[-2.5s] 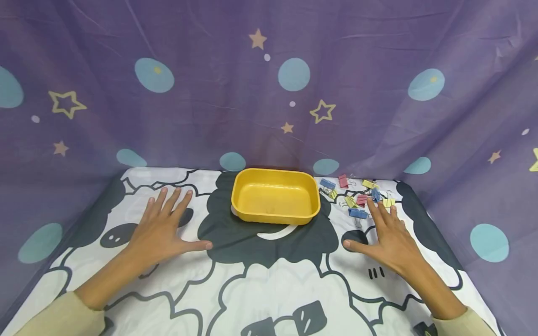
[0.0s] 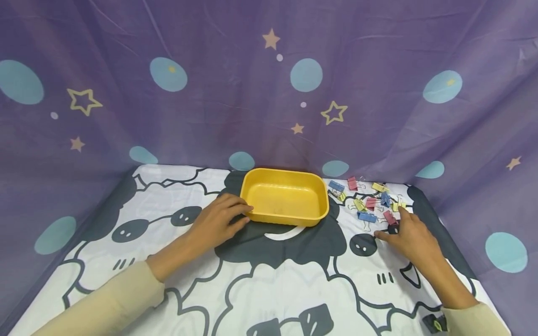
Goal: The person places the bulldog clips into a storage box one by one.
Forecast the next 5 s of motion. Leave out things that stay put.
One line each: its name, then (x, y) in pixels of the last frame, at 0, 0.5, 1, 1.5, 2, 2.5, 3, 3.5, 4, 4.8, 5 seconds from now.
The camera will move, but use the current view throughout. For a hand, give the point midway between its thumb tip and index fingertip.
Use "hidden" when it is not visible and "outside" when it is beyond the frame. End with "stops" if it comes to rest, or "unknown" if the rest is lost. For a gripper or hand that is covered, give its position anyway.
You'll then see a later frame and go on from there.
pink bulldog clip: (389, 217) (389, 217) (389, 217) (389, 218) (390, 217) (391, 217) (390, 214) (388, 208) (384, 205) (368, 196) (363, 194)
right hand: (384, 221) (387, 226) (389, 228) (390, 228) (390, 227) (391, 226) (388, 222) (388, 214) (383, 209) (365, 199) (361, 198)

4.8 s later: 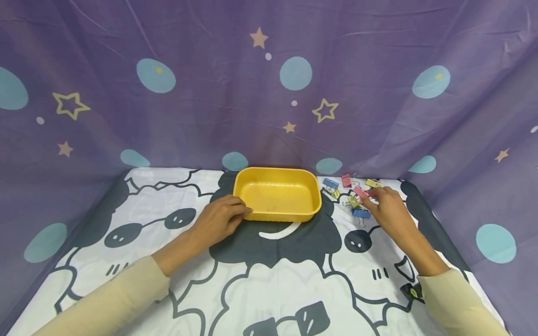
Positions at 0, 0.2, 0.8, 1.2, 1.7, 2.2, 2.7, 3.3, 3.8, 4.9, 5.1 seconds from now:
pink bulldog clip: (361, 193) (356, 191) (341, 188) (330, 187) (322, 184) (317, 183) (308, 183) (292, 185) (277, 186) (256, 191) (254, 191)
left hand: (242, 214) (242, 214) (242, 215) (242, 215) (242, 215) (236, 214) (230, 212) (230, 221) (231, 216) stops
right hand: (359, 196) (355, 195) (339, 191) (328, 190) (320, 187) (315, 186) (307, 185) (291, 190) (276, 191) (256, 196) (254, 195)

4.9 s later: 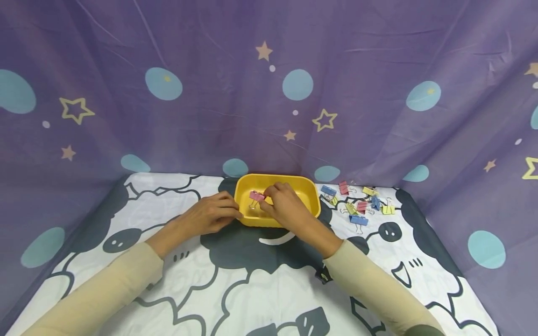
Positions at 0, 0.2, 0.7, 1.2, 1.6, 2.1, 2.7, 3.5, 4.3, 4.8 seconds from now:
pink bulldog clip: (257, 196) (255, 196) (256, 207) (269, 201) stops
right hand: (257, 201) (255, 200) (252, 203) (260, 201) (271, 200) (286, 197) (310, 201) (333, 206) (359, 209) (366, 210)

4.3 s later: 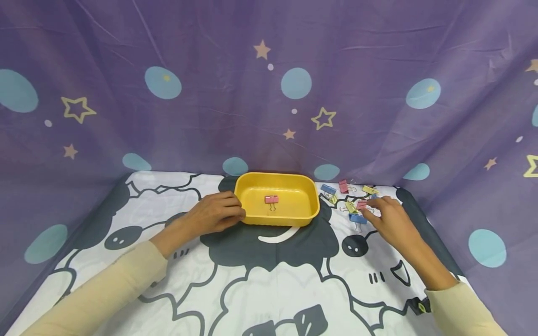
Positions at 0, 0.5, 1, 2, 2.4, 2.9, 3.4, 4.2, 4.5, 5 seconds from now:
left hand: (237, 218) (240, 219) (241, 219) (241, 218) (241, 217) (241, 217) (248, 223) (251, 221) stops
right hand: (358, 208) (365, 209) (364, 209) (364, 220) (361, 221) (356, 221) stops

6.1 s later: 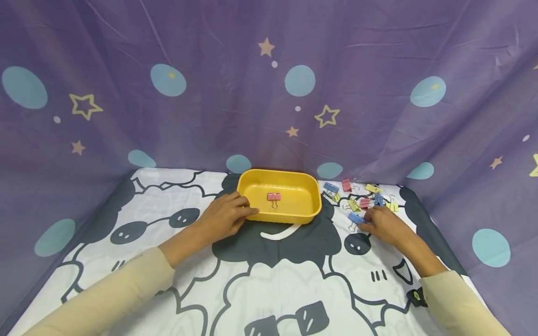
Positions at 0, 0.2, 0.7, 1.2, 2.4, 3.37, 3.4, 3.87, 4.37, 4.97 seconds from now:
blue bulldog clip: (356, 219) (356, 216) (353, 206) (342, 194) (309, 188) (302, 205) stops
right hand: (356, 225) (356, 221) (351, 209) (342, 198) (308, 192) (300, 195) (301, 195) (309, 191) (323, 190) (343, 198)

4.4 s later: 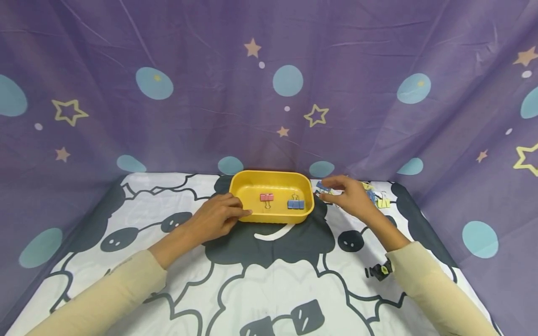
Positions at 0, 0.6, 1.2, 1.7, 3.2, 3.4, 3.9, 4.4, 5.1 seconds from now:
yellow bulldog clip: hidden (344, 202) (344, 202) (345, 202) (339, 206) (338, 206) (338, 202) (337, 192) (331, 181)
right hand: (315, 189) (335, 196) (345, 204) (343, 206) (336, 208) (336, 208) (338, 204) (336, 195) (330, 184)

